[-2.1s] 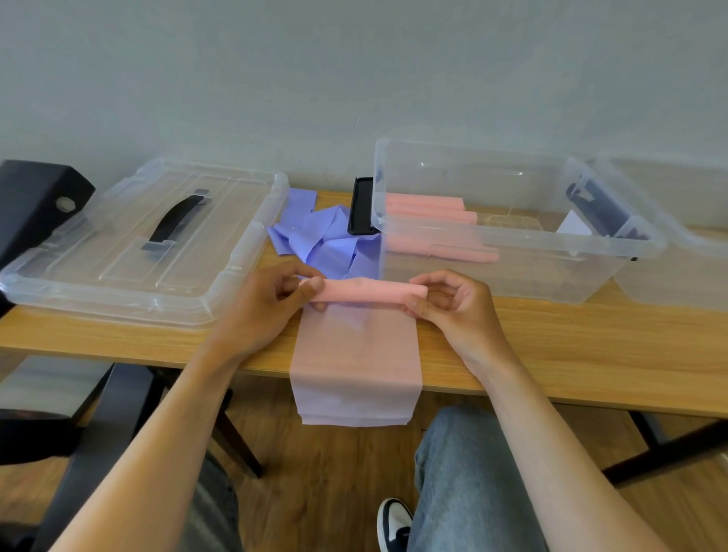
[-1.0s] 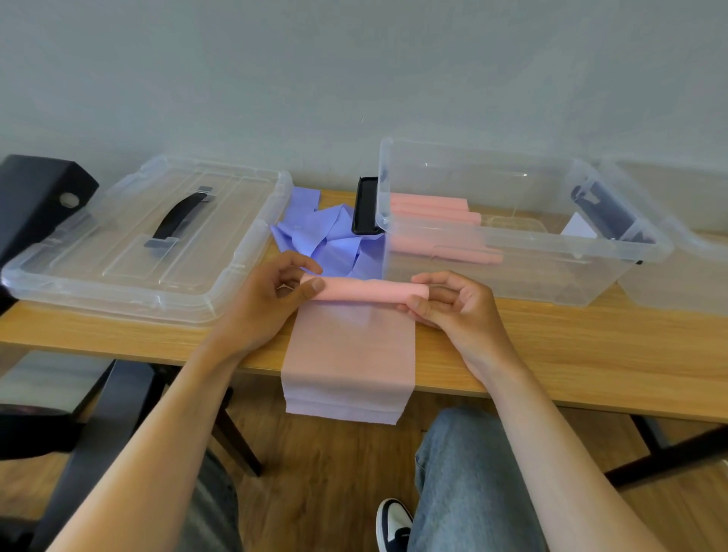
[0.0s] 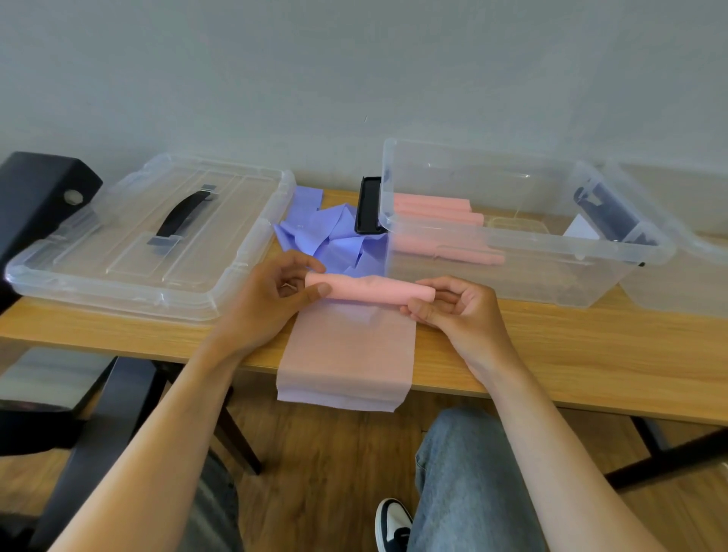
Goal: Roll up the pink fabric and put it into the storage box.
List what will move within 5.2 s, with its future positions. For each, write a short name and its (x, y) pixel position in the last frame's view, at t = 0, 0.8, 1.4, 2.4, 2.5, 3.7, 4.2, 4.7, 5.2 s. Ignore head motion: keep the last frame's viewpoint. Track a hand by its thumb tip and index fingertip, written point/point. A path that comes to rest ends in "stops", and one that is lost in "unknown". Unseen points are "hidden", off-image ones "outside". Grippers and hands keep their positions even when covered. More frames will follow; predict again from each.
pink fabric band: (358, 319) (363, 316) (360, 314) (372, 311) (372, 312) (376, 301) (380, 297) (376, 297) (381, 307)
left hand: (328, 283)/(324, 272) (326, 283)/(328, 279) (325, 282)/(329, 260) (330, 294)/(332, 275) (327, 285)/(332, 278) (333, 298)/(333, 284) (338, 299)/(342, 294) (332, 302)/(334, 284) (334, 315)/(326, 303)
right hand: (412, 306)/(415, 285) (411, 303)/(413, 279) (413, 298)/(418, 272) (418, 301)/(423, 280) (417, 301)/(420, 281) (419, 298)/(428, 271) (419, 298)/(426, 276) (417, 300)/(420, 269) (423, 309)/(420, 289)

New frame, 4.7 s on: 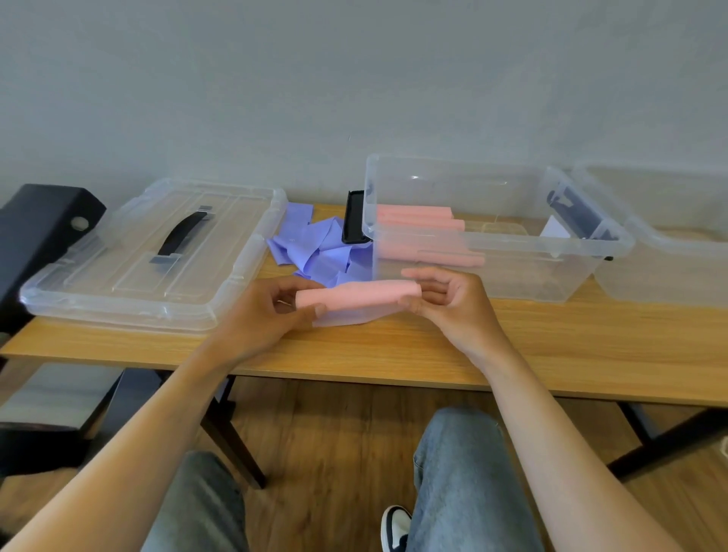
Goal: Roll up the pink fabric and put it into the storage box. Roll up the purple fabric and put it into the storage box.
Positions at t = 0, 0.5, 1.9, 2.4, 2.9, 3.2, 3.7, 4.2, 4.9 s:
pink fabric band: (358, 298) (362, 303) (446, 182) (444, 231) (437, 245) (433, 252) (430, 275) stops
purple fabric band: (340, 269) (340, 269) (340, 269) (340, 269) (340, 269) (340, 269) (340, 269) (338, 308) (333, 281)
left hand: (323, 307)/(324, 290) (324, 318)/(316, 308) (402, 201)/(395, 200) (403, 243)/(411, 234) (408, 232)/(406, 234) (414, 234)/(414, 232) (396, 189)/(393, 171) (329, 295)/(317, 300) (331, 261)/(321, 269)
right hand: (401, 301)/(402, 273) (406, 309)/(402, 290) (464, 209)/(462, 200) (460, 246)/(463, 238) (463, 242)/(452, 251) (443, 239)/(449, 236) (403, 187)/(396, 171) (334, 259)/(332, 260) (345, 268)/(358, 282)

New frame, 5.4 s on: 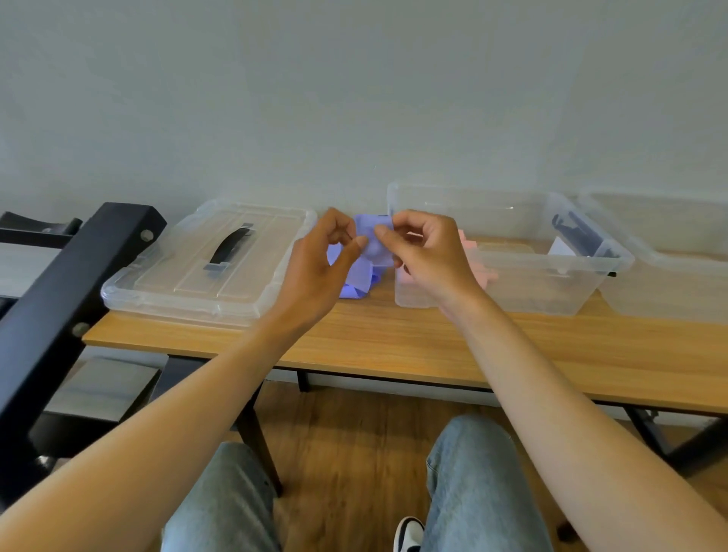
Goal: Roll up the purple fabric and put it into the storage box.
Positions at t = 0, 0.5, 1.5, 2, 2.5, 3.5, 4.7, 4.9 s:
purple fabric band: (371, 245) (368, 278) (360, 371) (363, 417) (367, 416) (369, 414) (362, 407) (365, 404)
left hand: (359, 235)/(351, 241) (351, 191)/(330, 173) (359, 320)/(366, 322) (364, 376)/(358, 360) (358, 390)/(354, 386) (355, 387)/(356, 377) (349, 392)/(349, 369) (347, 388)/(349, 378)
right hand: (380, 228)/(381, 234) (379, 185)/(379, 195) (384, 325)/(382, 321) (390, 371)/(386, 356) (390, 380)/(386, 380) (391, 382)/(386, 376) (383, 393)/(379, 368) (384, 388)/(381, 383)

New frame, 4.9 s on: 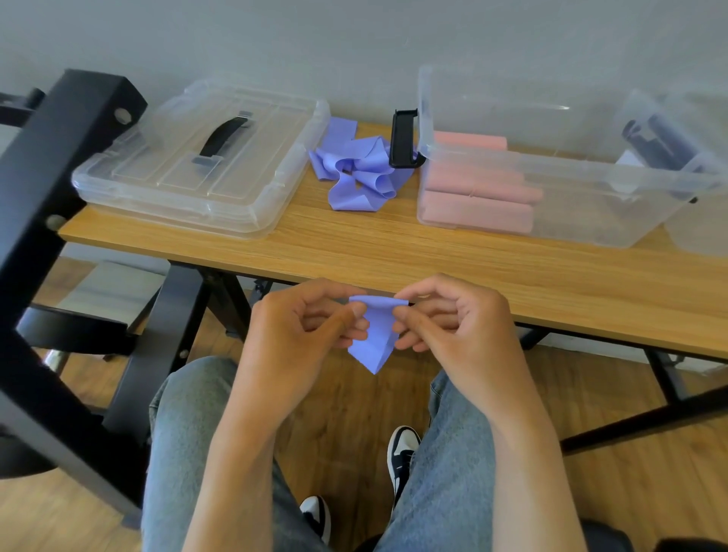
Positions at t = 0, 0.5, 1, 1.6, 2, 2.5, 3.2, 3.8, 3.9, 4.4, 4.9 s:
purple fabric band: (375, 328) (375, 330) (380, 337) (378, 329) (377, 311) (379, 321) (379, 305) (377, 301) stops
left hand: (356, 309)/(359, 297) (357, 313)/(356, 283) (359, 308)/(361, 301) (363, 307)/(365, 290) (364, 311)/(360, 282) (362, 304)/(362, 290) (363, 301)/(365, 285) (364, 310)/(365, 287) (367, 308)/(366, 287) (368, 307)/(362, 281) (372, 315)/(367, 288)
right hand: (399, 312)/(397, 306) (397, 320)/(396, 283) (401, 312)/(401, 298) (402, 311)/(402, 297) (404, 314)/(402, 285) (403, 305)/(402, 298) (401, 303)/(402, 290) (404, 310)/(400, 291) (404, 310)/(401, 293) (397, 313)/(400, 281) (388, 315)/(392, 289)

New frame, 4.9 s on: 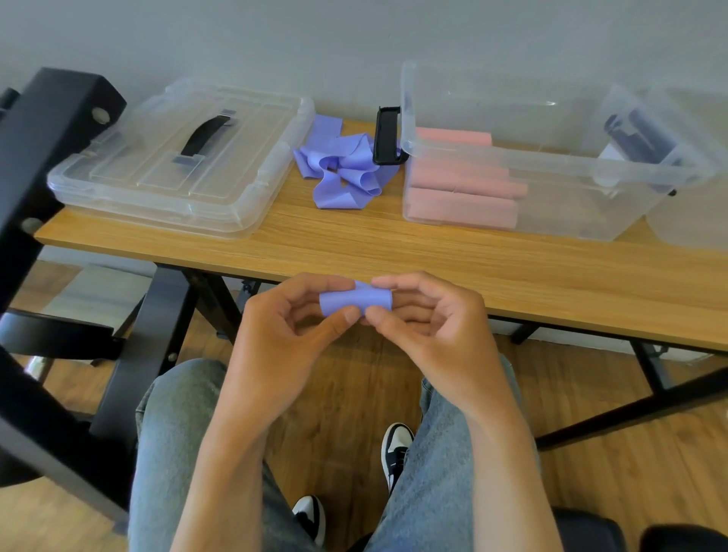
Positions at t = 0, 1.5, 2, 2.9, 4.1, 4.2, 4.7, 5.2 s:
purple fabric band: (356, 299) (437, 231) (567, 124) outside hidden hidden (701, 152) (710, 146)
left hand: (354, 313)/(350, 286) (428, 236)/(427, 221) (547, 141)/(548, 130) outside/(720, 100) (679, 159)/(671, 159) (672, 163)/(662, 163) (687, 143)/(669, 138) (668, 90)/(645, 90)
right hand: (371, 312)/(374, 286) (452, 244)/(450, 216) (559, 144)/(559, 114) outside (690, 155)/(699, 148) (691, 150)/(695, 145) (695, 147)/(715, 133) (697, 98)/(692, 94)

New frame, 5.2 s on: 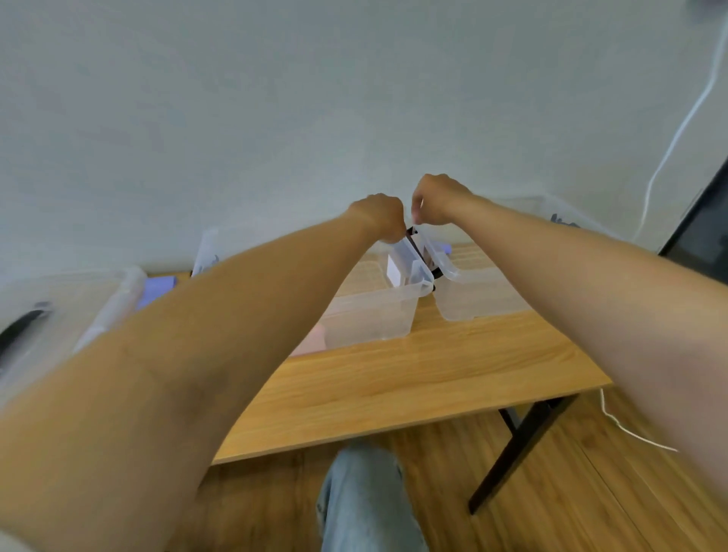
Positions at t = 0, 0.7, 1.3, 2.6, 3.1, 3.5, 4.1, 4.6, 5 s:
purple fabric band: (173, 324) (173, 324) (187, 330) (136, 264) (121, 236) (88, 196) (145, 208) (105, 218) (112, 212)
left hand: (394, 224)/(386, 221) (172, 262)/(175, 263) (143, 339)/(144, 332) (84, 239)/(77, 232) (28, 165)/(40, 176) outside outside outside outside
right hand: (419, 221)/(418, 217) (190, 266)/(195, 265) (181, 298)/(165, 290) (91, 227)/(79, 231) (58, 149)/(51, 163) (13, 56)/(28, 56) (22, 60)/(2, 54) (36, 112)/(58, 125) (116, 348)/(118, 279)

